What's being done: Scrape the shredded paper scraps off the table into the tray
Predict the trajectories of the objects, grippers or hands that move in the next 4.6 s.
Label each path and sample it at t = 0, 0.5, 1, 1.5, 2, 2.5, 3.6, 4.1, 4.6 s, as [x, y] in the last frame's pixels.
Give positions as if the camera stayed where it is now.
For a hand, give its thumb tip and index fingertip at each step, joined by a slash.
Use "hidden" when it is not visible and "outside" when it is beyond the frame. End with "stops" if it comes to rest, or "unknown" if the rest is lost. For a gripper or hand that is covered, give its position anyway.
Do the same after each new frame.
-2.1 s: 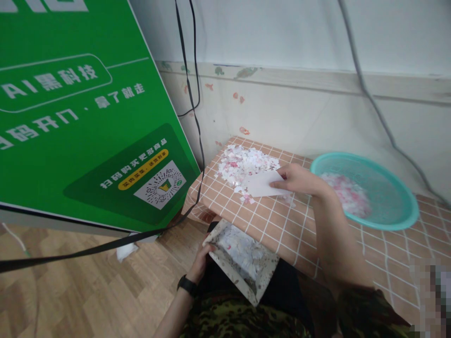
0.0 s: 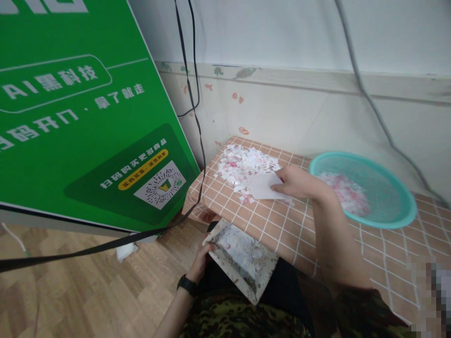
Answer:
white plastic scraper: [265, 186] [259, 185] [253, 187] [248, 187] [255, 195] [255, 211] [254, 216] [255, 216] [246, 204]
speckled rectangular tray: [241, 259] [241, 259] [242, 258] [242, 258] [241, 258] [240, 258] [226, 246] stops
left hand: [213, 246]/[216, 238] [214, 246]/[217, 238] [213, 246]/[216, 238] [213, 247]/[216, 238] [213, 248]/[214, 237] [213, 246]/[214, 236] [202, 239]/[203, 233] stops
right hand: [275, 186]/[282, 189] [268, 188]/[276, 191] [262, 187]/[268, 191] [256, 189]/[264, 194] [263, 198]/[273, 208] [264, 214]/[274, 227] [256, 228]/[258, 231] [257, 227]/[259, 231] [250, 215]/[253, 223]

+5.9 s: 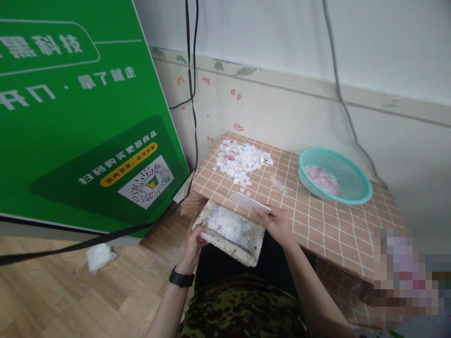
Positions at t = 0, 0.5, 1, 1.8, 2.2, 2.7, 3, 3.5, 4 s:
white plastic scraper: hidden [261, 195] [261, 196] [251, 209] [272, 199] [266, 200] [266, 200] [263, 200] [258, 201]

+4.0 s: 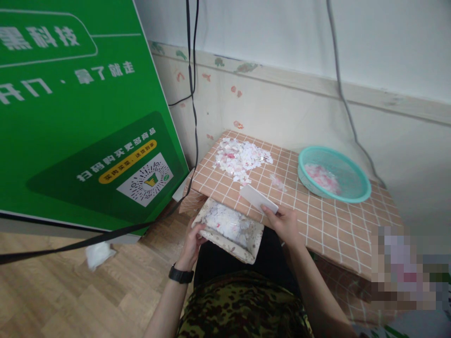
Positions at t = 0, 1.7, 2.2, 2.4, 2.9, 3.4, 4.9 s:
white plastic scraper: [258, 199] hidden [259, 202] [267, 193] [258, 190] [261, 195] [262, 190]
speckled rectangular tray: [228, 229] [228, 229] [228, 229] [228, 229] [230, 232] [232, 235] [238, 241]
left hand: [205, 224]/[204, 218] [204, 225]/[204, 218] [205, 225]/[203, 218] [205, 225]/[204, 219] [206, 227]/[205, 220] [207, 229]/[206, 223] [213, 233]/[214, 227]

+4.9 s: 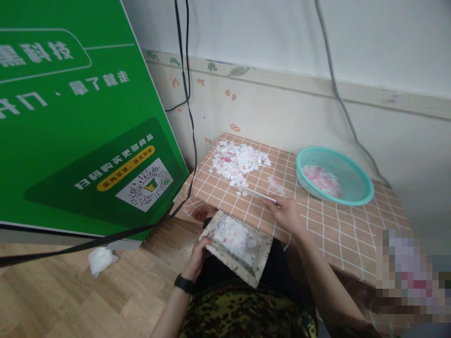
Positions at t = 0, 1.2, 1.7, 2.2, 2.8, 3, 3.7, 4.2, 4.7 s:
white plastic scraper: [259, 194] [257, 198] [257, 199] [254, 211] [262, 202] stops
speckled rectangular tray: [236, 247] [236, 246] [234, 244] [231, 242] [233, 250] [234, 254] [237, 258] stops
left hand: [211, 240]/[211, 233] [209, 241]/[210, 233] [208, 239]/[207, 228] [206, 237]/[206, 227] [205, 249]/[203, 236] [207, 257]/[205, 243] stops
right hand: [265, 200]/[260, 200] [264, 203]/[260, 203] [263, 205]/[262, 210] [262, 216]/[265, 221] [269, 214]/[276, 209] [243, 257]/[245, 257] [246, 257]/[247, 257] [273, 186]/[274, 187] [281, 183]/[280, 182]

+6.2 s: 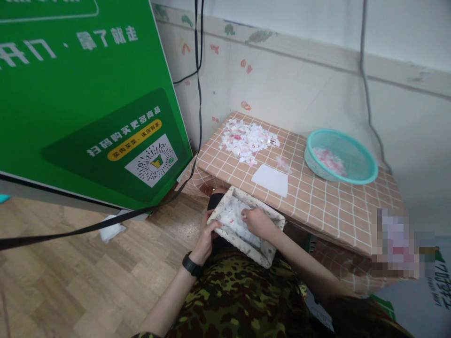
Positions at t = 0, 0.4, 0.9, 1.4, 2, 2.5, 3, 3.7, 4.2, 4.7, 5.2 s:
right hand: [245, 218]/[245, 220] [245, 216]/[244, 218] [244, 216]/[237, 218] [240, 215]/[238, 218] [239, 213]/[239, 217] [243, 215]/[242, 221] [239, 218]/[243, 218] [247, 215]/[247, 224] [266, 182]/[265, 184] [288, 162]/[286, 161] [249, 226]/[245, 223]

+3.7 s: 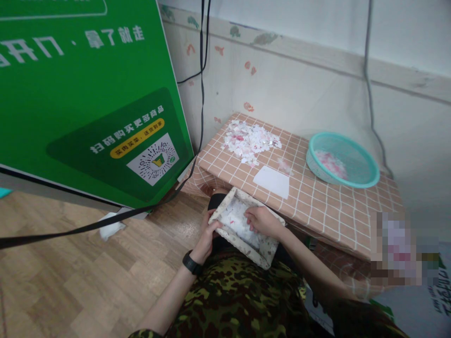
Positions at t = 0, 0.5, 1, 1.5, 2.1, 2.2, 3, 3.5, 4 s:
right hand: [248, 215]/[247, 225] [268, 183]/[266, 185] [290, 164]/[287, 163] [249, 227]/[246, 223] [255, 220]/[252, 225] [256, 219]/[254, 225] [259, 215]/[260, 221] [255, 226]/[256, 227] [259, 221]/[259, 225]

